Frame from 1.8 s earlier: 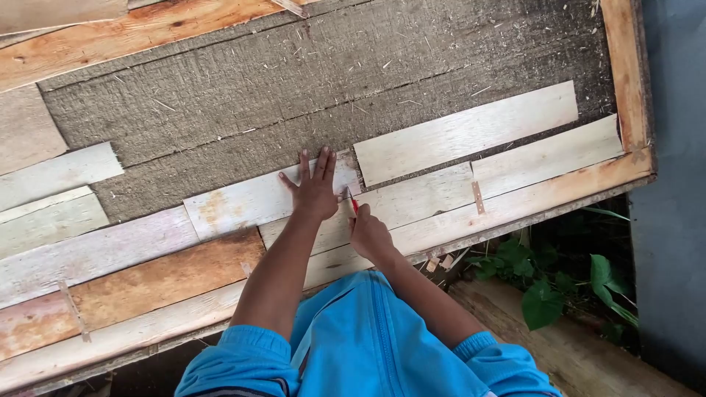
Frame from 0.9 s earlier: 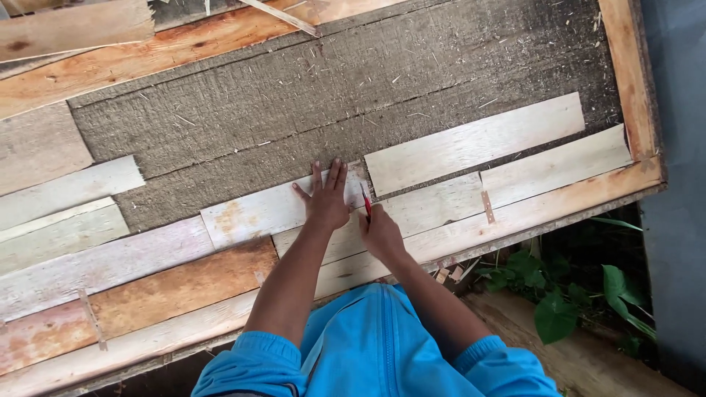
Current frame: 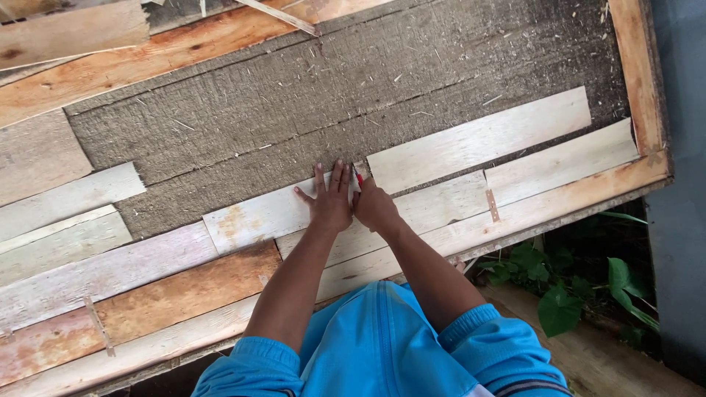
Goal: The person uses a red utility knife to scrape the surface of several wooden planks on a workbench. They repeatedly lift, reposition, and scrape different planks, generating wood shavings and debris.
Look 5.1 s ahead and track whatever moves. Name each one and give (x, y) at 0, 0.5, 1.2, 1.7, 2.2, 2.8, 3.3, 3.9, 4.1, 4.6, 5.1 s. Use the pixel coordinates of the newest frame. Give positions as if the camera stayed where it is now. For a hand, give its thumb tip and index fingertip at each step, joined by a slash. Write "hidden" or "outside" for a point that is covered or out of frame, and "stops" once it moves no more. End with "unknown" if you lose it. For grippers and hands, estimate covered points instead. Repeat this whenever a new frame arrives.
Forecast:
red utility knife: (359, 178) (362, 189) (366, 203) (367, 207) (366, 210) (367, 210) (368, 213) (371, 223) (373, 227) (372, 212) (359, 182)
right hand: (355, 192)/(364, 195) (357, 205)/(367, 206) (361, 218)/(369, 219) (362, 222)/(369, 224) (362, 223)/(368, 225) (361, 225)/(369, 224) (363, 228)/(370, 229) (365, 237)/(374, 238) (368, 243)/(375, 243) (366, 223)/(373, 226) (355, 195)/(365, 197)

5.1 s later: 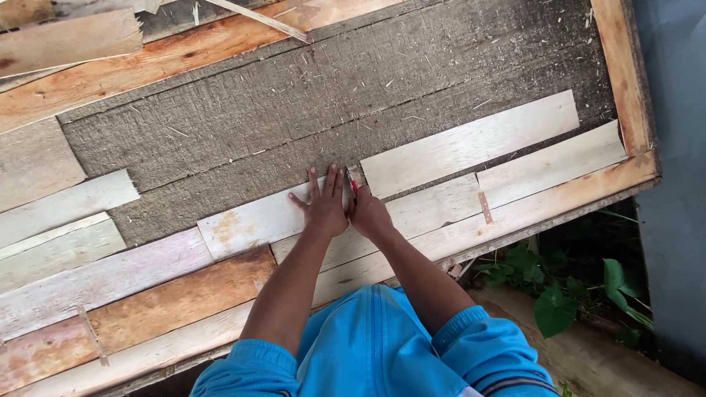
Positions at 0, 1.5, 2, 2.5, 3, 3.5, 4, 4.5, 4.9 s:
red utility knife: (353, 185) (365, 225) (367, 228) (384, 195) (371, 183) (391, 190) (504, 271) (453, 222) (351, 177)
small pinkish-white veneer offcut: (362, 198) (362, 198) (362, 198) (362, 198) (360, 198) (374, 203) (478, 252) hidden hidden
right hand: (349, 199)/(359, 201) (362, 239)/(368, 241) (363, 243)/(370, 245) (373, 210)/(381, 209) (361, 199)/(370, 195) (373, 205)/(385, 200) (482, 256)/(492, 265) (430, 220)/(437, 218) (353, 185)/(353, 168)

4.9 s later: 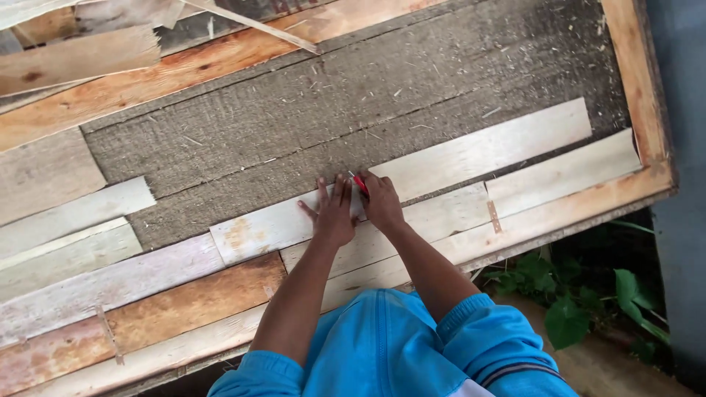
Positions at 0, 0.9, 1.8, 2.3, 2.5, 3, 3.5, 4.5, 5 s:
red utility knife: (360, 183) (367, 161) (356, 174) (419, 191) (477, 234) (517, 298) (462, 192) (451, 168) (446, 172)
small brownish veneer offcut: (363, 183) (364, 184) (363, 188) (401, 204) (451, 237) hidden hidden hidden hidden
left hand: (358, 220)/(348, 183) (357, 220)/(349, 181) (355, 221)/(354, 183) (358, 220)/(355, 183) (359, 221)/(360, 185) (357, 218)/(355, 183) (374, 212)/(370, 190) (406, 231)/(395, 203) (402, 232)/(389, 206)
right hand: (361, 191)/(362, 175) (371, 179)/(372, 167) (367, 192)/(365, 178) (397, 195)/(408, 195) (453, 228)/(462, 231) (497, 288)/(506, 294) (455, 206)/(464, 186) (458, 191)/(442, 149) (452, 194)/(439, 154)

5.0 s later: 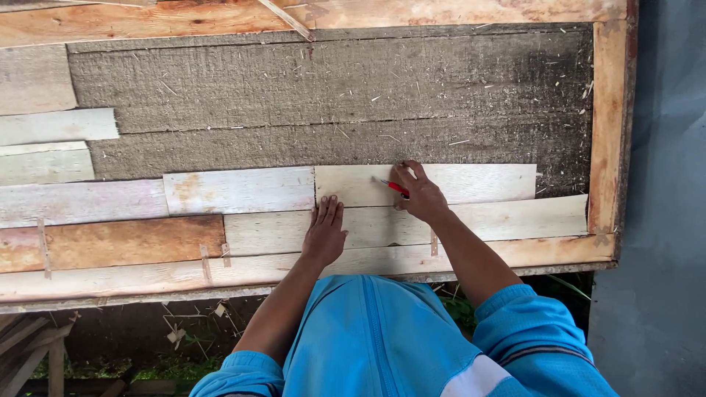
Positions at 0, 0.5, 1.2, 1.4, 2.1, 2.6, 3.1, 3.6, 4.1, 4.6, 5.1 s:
red utility knife: (397, 187) (394, 182) (500, 178) (541, 192) (543, 188) (546, 188) (545, 187) (546, 188) (560, 190) (548, 188) (537, 187)
cream veneer strip: (426, 185) (422, 184) (425, 184) (425, 184) (429, 183) (432, 183) (430, 184) (430, 185) (443, 185) (432, 185) (428, 185)
left hand: (345, 232)/(341, 204) (346, 233)/(340, 204) (356, 234)/(351, 202) (384, 236)/(382, 201) (394, 237)/(393, 202) stops
right hand: (397, 210)/(396, 169) (395, 201)/(397, 166) (485, 187)/(504, 171) (521, 199)/(545, 189) (523, 195)/(534, 192) (525, 195)/(536, 186) (524, 196)/(536, 185) (521, 195)/(533, 188) (540, 202)/(548, 184) (528, 198)/(536, 186) (523, 198)/(537, 188)

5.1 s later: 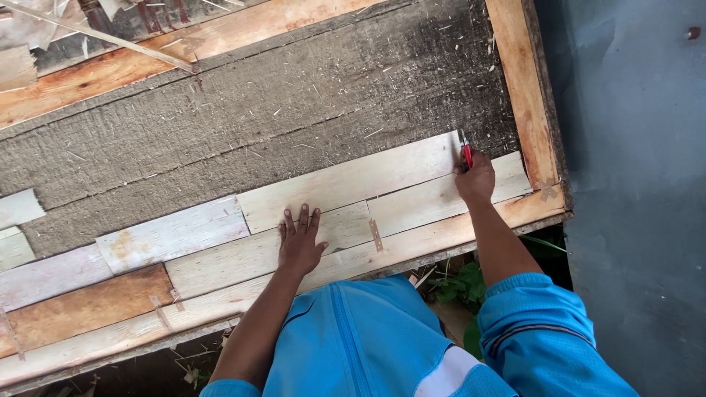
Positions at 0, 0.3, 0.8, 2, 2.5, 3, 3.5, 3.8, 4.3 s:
red utility knife: (466, 154) (466, 154) (455, 165) (374, 195) (262, 256) (219, 255) (218, 238) (186, 233) (39, 221)
left hand: (326, 244)/(317, 211) (324, 244)/(317, 211) (311, 246)/(301, 215) (270, 270)/(256, 244) (175, 336)/(159, 313) (150, 346)/(133, 324) (140, 318)/(147, 311) (98, 304)/(105, 296) outside
right hand: (455, 169)/(466, 156) (455, 169)/(467, 156) (445, 175)/(456, 160) (367, 207)/(375, 191) (260, 270)/(262, 252) (220, 268)/(221, 251) (215, 254)/(214, 234) (181, 246)/(182, 226) (27, 237)/(45, 221)

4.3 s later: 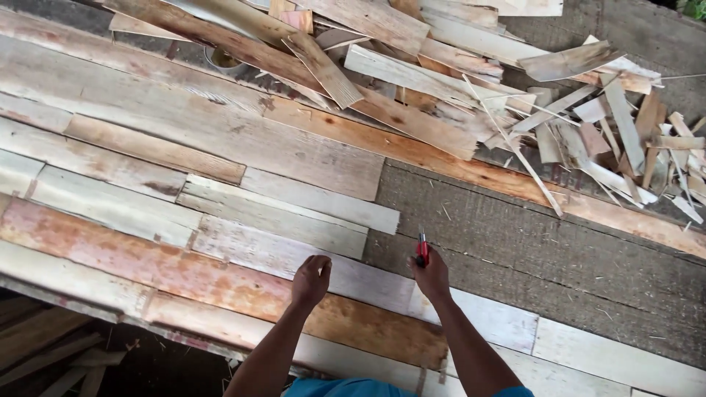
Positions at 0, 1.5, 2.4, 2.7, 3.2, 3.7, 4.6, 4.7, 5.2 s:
red utility knife: (422, 251) (413, 137) (407, 214) (409, 229) (426, 239) (431, 242) (425, 238) (415, 235) (368, 232)
long tan veneer strip with dark knot: (285, 66) (333, 91) (256, 212) (254, 224) (266, 224) (278, 234) (272, 224) (263, 221) (234, 225)
left hand: (327, 264)/(328, 261) (316, 216)/(315, 212) (299, 225)/(302, 231) (306, 240)/(306, 244) (327, 247)/(325, 250) (332, 251)/(331, 260) (322, 240)/(324, 249) (311, 235)/(313, 242) (272, 237)/(269, 240)
right hand: (407, 256)/(416, 250) (406, 142)/(411, 128) (398, 229)/(401, 226) (402, 243)/(403, 239) (416, 252)/(422, 245) (420, 251)/(428, 250) (409, 247)/(419, 243) (400, 244)/(411, 240) (359, 241)/(368, 231)

